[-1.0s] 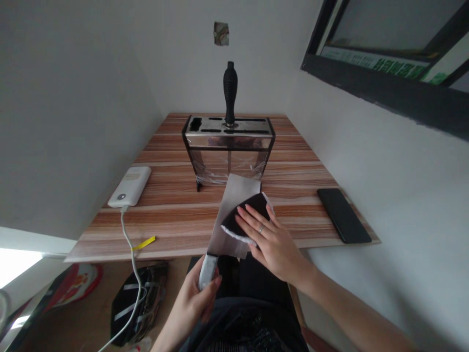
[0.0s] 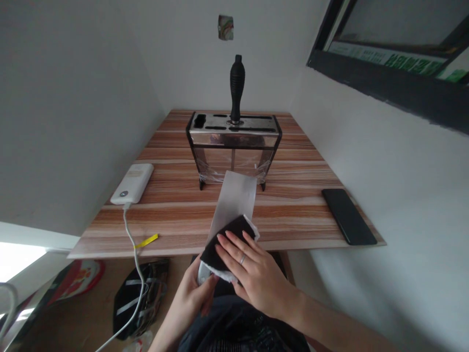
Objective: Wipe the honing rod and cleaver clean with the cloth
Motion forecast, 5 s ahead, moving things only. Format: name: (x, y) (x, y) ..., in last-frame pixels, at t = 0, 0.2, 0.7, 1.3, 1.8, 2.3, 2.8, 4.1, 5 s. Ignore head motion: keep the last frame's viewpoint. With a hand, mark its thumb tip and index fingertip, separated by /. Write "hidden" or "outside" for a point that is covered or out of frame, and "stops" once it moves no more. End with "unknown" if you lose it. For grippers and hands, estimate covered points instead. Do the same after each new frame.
steel cleaver: (231, 222) (231, 221) (239, 221) (240, 224) (235, 221) (237, 224) (234, 222) (240, 226) (242, 225)
black and white cloth: (229, 247) (230, 246) (246, 204) (240, 208) (229, 244) (255, 199) (240, 220) (247, 208) (252, 197)
left hand: (222, 271)/(218, 269) (223, 270)/(218, 267) (230, 274)/(226, 270) (233, 274)/(229, 273) (225, 269)/(219, 272) (228, 278)/(223, 275) (226, 272)/(221, 271) (234, 276)/(230, 275) (237, 277)/(231, 276)
right hand: (233, 275)/(216, 246) (235, 272)/(216, 247) (246, 226)/(232, 204) (240, 227)/(227, 205) (233, 266)/(213, 244) (253, 220)/(241, 197) (241, 243)/(228, 218) (243, 226)/(232, 203) (247, 213)/(237, 191)

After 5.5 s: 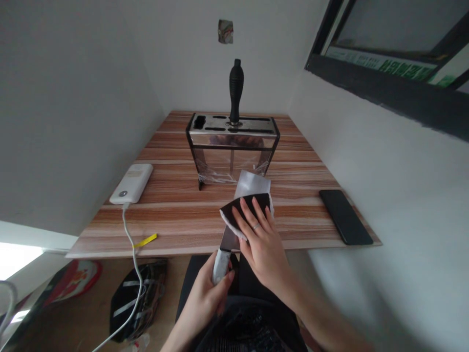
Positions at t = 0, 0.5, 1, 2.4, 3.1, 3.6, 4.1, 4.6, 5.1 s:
black and white cloth: (247, 214) (247, 212) (264, 187) (250, 206) (255, 191) (253, 198) (232, 238) (255, 196) (250, 203)
left hand: (236, 268)/(232, 267) (237, 262)/(232, 258) (240, 272)/(235, 272) (235, 267)/(230, 267) (234, 268)/(230, 270) (234, 268)/(231, 267) (231, 262)/(227, 257) (234, 271)/(232, 269) (234, 267)/(231, 266)
right hand: (243, 235)/(231, 210) (244, 234)/(232, 208) (256, 201)/(249, 178) (246, 226)/(236, 203) (250, 209)/(241, 186) (246, 214)/(242, 188) (231, 259)/(217, 232) (246, 211)/(243, 186) (243, 219)/(237, 194)

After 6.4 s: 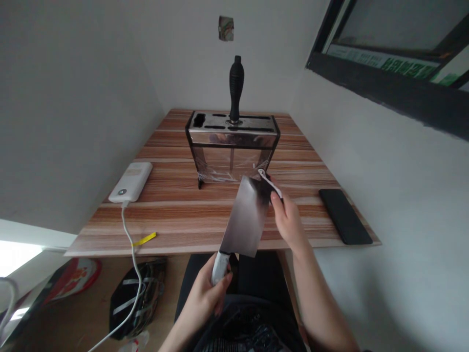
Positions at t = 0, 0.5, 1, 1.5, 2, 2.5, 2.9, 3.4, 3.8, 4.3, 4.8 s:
steel cleaver: (245, 223) (238, 212) (250, 222) (248, 226) (244, 225) (239, 222) (235, 220) (238, 224) stops
black and white cloth: (270, 186) (283, 217) (260, 238) (266, 241) (271, 226) (255, 230) (243, 235) (243, 240) (238, 239) (233, 241) (250, 198)
left hand: (234, 271)/(229, 271) (228, 261)/(226, 257) (226, 264)/(227, 259) (245, 284)/(246, 273) (239, 282)/(244, 271) (241, 277)/(238, 256) (237, 278)/(234, 255) (239, 280)/(237, 264) (241, 283)/(238, 278) (239, 286)/(237, 279) (239, 287)/(231, 264)
right hand: (273, 194)/(266, 181) (302, 215)/(291, 208) (274, 227)/(258, 218) (269, 220)/(255, 220) (278, 215)/(271, 209) (260, 245)/(254, 230) (239, 264)/(228, 234) (245, 284)/(228, 240) (233, 290)/(219, 239) (223, 292)/(208, 244) (238, 225)/(230, 196)

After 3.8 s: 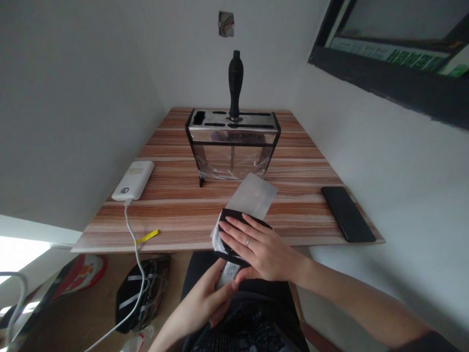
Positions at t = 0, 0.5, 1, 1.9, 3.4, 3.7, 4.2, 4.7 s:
black and white cloth: (238, 237) (233, 238) (251, 195) (234, 235) (236, 232) (251, 201) (258, 196) (234, 239)
left hand: (242, 280)/(239, 275) (240, 283)/(238, 276) (240, 283)/(233, 261) (243, 276)/(234, 281) (244, 279)/(239, 279) (242, 285)/(239, 263) (239, 289)/(236, 265) (240, 280)/(235, 287)
right hand: (233, 286)/(219, 236) (223, 288)/(208, 241) (239, 223)/(230, 193) (223, 265)/(209, 236) (225, 259)/(212, 233) (244, 223)/(233, 200) (249, 215)/(242, 189) (220, 268)/(208, 240)

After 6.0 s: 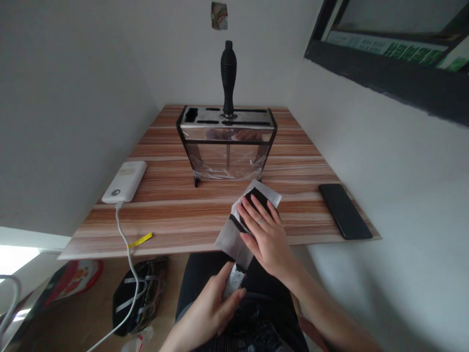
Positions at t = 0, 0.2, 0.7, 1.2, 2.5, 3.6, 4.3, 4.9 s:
steel cleaver: (245, 229) (243, 226) (243, 222) (248, 229) (243, 224) (239, 222) (242, 222) (235, 220)
black and white cloth: (251, 212) (243, 228) (238, 232) (262, 197) (245, 215) (234, 237) (258, 192) (231, 234)
left hand: (244, 289)/(241, 267) (244, 284)/(242, 274) (243, 282)/(239, 280) (246, 289)/(243, 268) (242, 284)/(240, 262) (241, 276)/(238, 276) (242, 283)/(239, 263) (241, 277)/(235, 275)
right hand: (243, 231)/(236, 206) (229, 254)/(221, 225) (223, 262)/(214, 232) (254, 213)/(246, 192) (235, 240)/(227, 213) (216, 280)/(211, 239) (248, 205)/(244, 184) (222, 255)/(209, 233)

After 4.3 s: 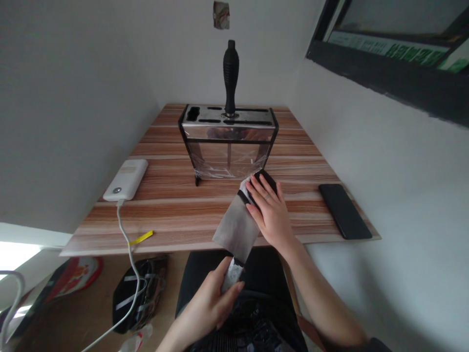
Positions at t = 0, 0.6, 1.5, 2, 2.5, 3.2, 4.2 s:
black and white cloth: (259, 192) (232, 232) (261, 194) (236, 227) (252, 189) (238, 223) (262, 189)
left hand: (242, 281)/(239, 262) (241, 275)/(235, 274) (247, 280)/(244, 266) (244, 267)/(239, 261) (247, 271)/(244, 257) (246, 268)/(241, 258) (250, 279)/(247, 270)
right hand: (249, 204)/(245, 183) (222, 253)/(210, 231) (252, 207)/(245, 188) (229, 247)/(213, 226) (249, 203)/(236, 186) (230, 243)/(216, 222) (255, 199)/(248, 181)

